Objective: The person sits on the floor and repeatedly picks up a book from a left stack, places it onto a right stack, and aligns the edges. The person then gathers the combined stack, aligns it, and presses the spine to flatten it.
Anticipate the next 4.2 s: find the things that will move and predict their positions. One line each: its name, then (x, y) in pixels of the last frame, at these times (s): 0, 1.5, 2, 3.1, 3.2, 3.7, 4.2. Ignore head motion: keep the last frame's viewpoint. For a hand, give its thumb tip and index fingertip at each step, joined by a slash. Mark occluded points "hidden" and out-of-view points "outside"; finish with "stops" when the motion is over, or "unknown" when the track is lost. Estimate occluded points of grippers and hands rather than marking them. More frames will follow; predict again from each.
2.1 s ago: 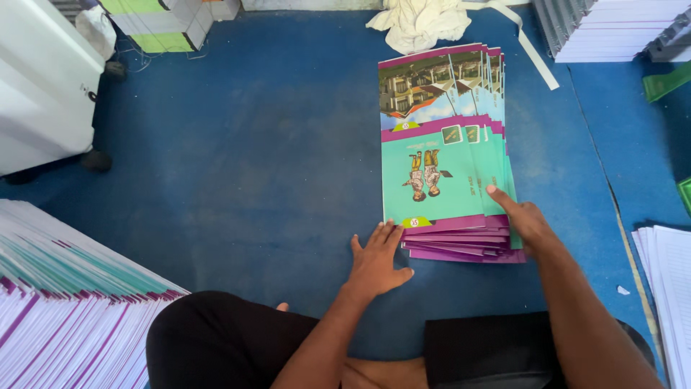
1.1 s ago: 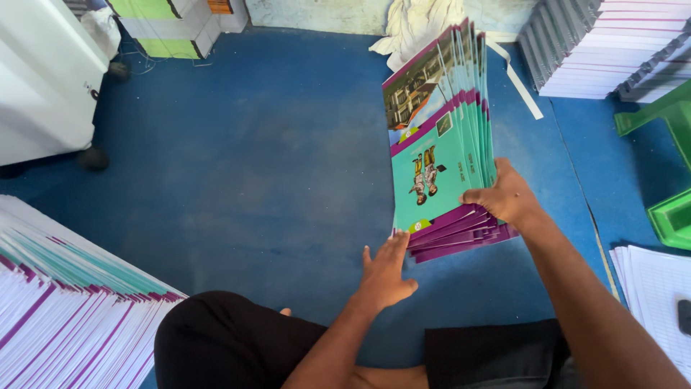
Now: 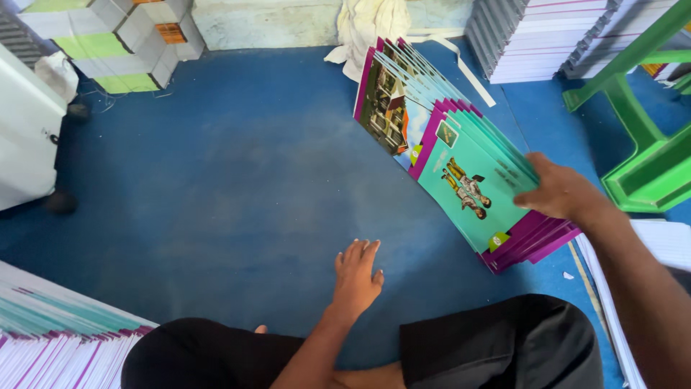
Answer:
stack of teal and purple books: (453, 157) (416, 157) (383, 179) (373, 197) (374, 198) (373, 195) (367, 193)
left hand: (378, 273)/(376, 242) (398, 142)/(414, 138) (366, 172)/(379, 160) (354, 198)/(361, 177) (357, 194)/(362, 176) (358, 193)/(362, 165) (292, 210)/(278, 159)
right hand: (518, 203)/(530, 155) (502, 202)/(500, 172) (493, 194)/(481, 167) (449, 201)/(464, 168) (447, 200)/(464, 167) (447, 201)/(462, 165) (444, 201)/(457, 165)

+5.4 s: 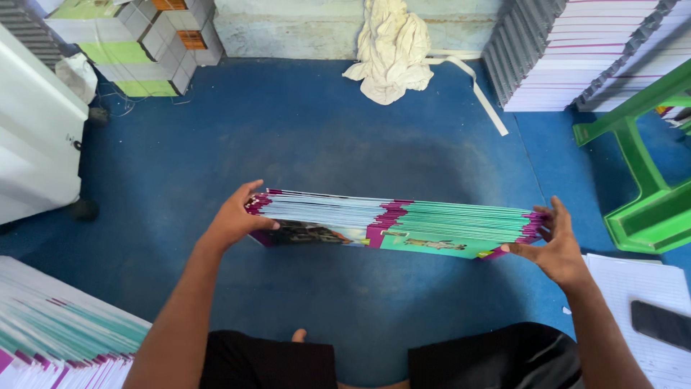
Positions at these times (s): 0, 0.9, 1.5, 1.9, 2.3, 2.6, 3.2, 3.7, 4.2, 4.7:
stack of teal and purple books: (389, 224) (390, 221) (388, 224) (390, 225) (389, 226) (392, 227) (391, 230) (398, 214) stops
left hand: (274, 227)/(261, 182) (264, 217)/(280, 189) (268, 222)/(264, 191) (263, 225)/(263, 192) (261, 221)/(261, 189) (270, 229)/(256, 187) (270, 230)/(266, 202) (277, 231)/(272, 192) (281, 220)/(273, 197) (278, 227)/(273, 200)
right hand: (508, 249)/(555, 201) (513, 250)/(532, 218) (517, 249)/(531, 214) (526, 254)/(525, 210) (520, 254)/(527, 209) (520, 256)/(521, 213) (510, 242)/(510, 219) (520, 240)/(511, 203) (509, 228)/(513, 201) (516, 231)/(516, 198)

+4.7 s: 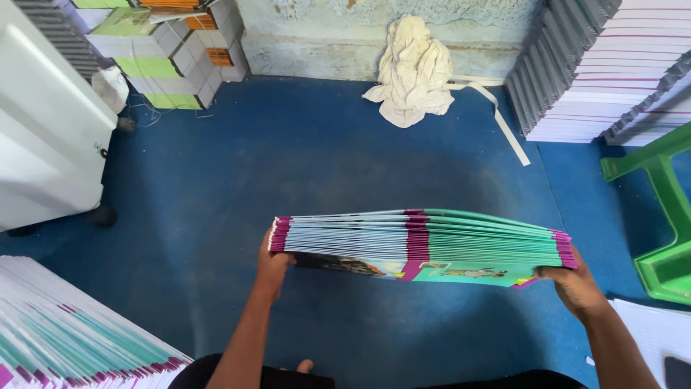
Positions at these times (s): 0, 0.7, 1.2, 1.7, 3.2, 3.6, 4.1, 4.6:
left hand: (291, 252)/(288, 224) (291, 258)/(289, 228) (293, 255)/(266, 211) (437, 295)/(421, 214) (468, 271)/(460, 221) (466, 269)/(461, 227) (465, 260)/(459, 239) (465, 258)/(460, 237)
right hand: (540, 273)/(540, 237) (538, 280)/(538, 250) (538, 276)/(536, 255) (538, 277)/(537, 253) (634, 244)/(561, 230) (637, 242)/(558, 231) (597, 231)/(547, 231) (473, 265)/(474, 224)

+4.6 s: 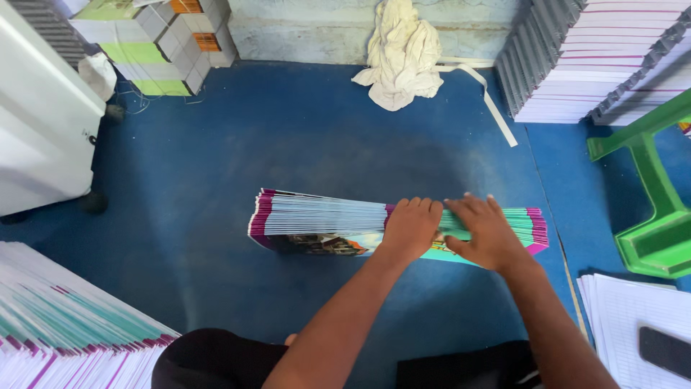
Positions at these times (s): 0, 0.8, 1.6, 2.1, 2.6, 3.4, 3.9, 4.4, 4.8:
left hand: (439, 234)/(434, 214) (314, 245)/(307, 199) (321, 230)/(303, 192) (267, 205)/(251, 191) (262, 202)/(259, 191) (273, 190)/(244, 184) (375, 241)/(377, 195) (370, 233)/(377, 207) (373, 234)/(377, 206)
right hand: (446, 240)/(447, 201) (440, 235)/(443, 207) (370, 237)/(380, 201) (369, 239)/(379, 203) (370, 240)/(386, 198) (371, 238)/(386, 201) (376, 238)/(391, 191) (432, 246)/(440, 194) (462, 253)/(492, 201)

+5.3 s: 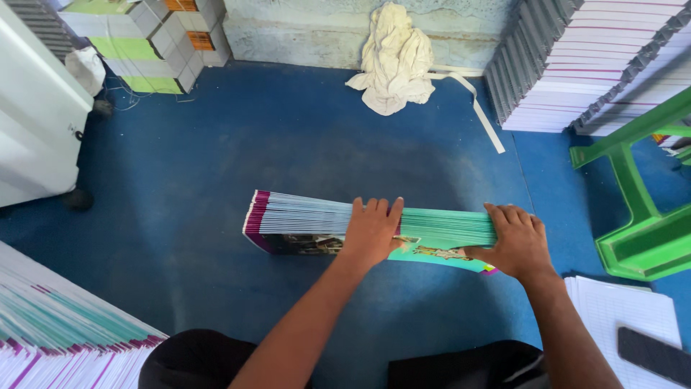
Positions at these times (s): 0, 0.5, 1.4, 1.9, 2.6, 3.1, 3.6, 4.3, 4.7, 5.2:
left hand: (400, 245)/(397, 200) (402, 245)/(400, 204) (403, 244)/(399, 213) (403, 243)/(399, 212) (345, 242)/(317, 213) (333, 237)/(304, 216) (319, 232)/(293, 201) (286, 191)/(274, 211) (292, 196)/(281, 203) (399, 211)/(383, 215)
right hand: (463, 255)/(490, 204) (512, 225)/(532, 217) (494, 218)/(522, 191) (427, 244)/(455, 218) (427, 245)/(457, 226) stops

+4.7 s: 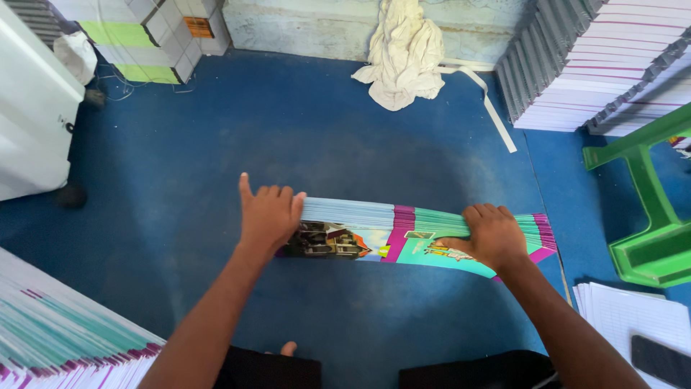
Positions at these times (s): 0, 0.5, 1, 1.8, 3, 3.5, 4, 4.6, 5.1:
left hand: (300, 194)/(289, 200) (411, 211)/(394, 215) (415, 205)/(403, 218) (419, 204)/(404, 217) (299, 241)/(298, 197) (280, 238)/(260, 191) (270, 243)/(261, 195) (274, 234)/(272, 213) (274, 237)/(276, 211)
right hand: (437, 247)/(470, 226) (439, 247)/(471, 227) (442, 241)/(469, 220) (481, 245)/(513, 223) (488, 253)/(509, 220) (525, 255)/(538, 215) (531, 264)/(541, 225) (527, 251)/(537, 226) (524, 252)/(531, 222)

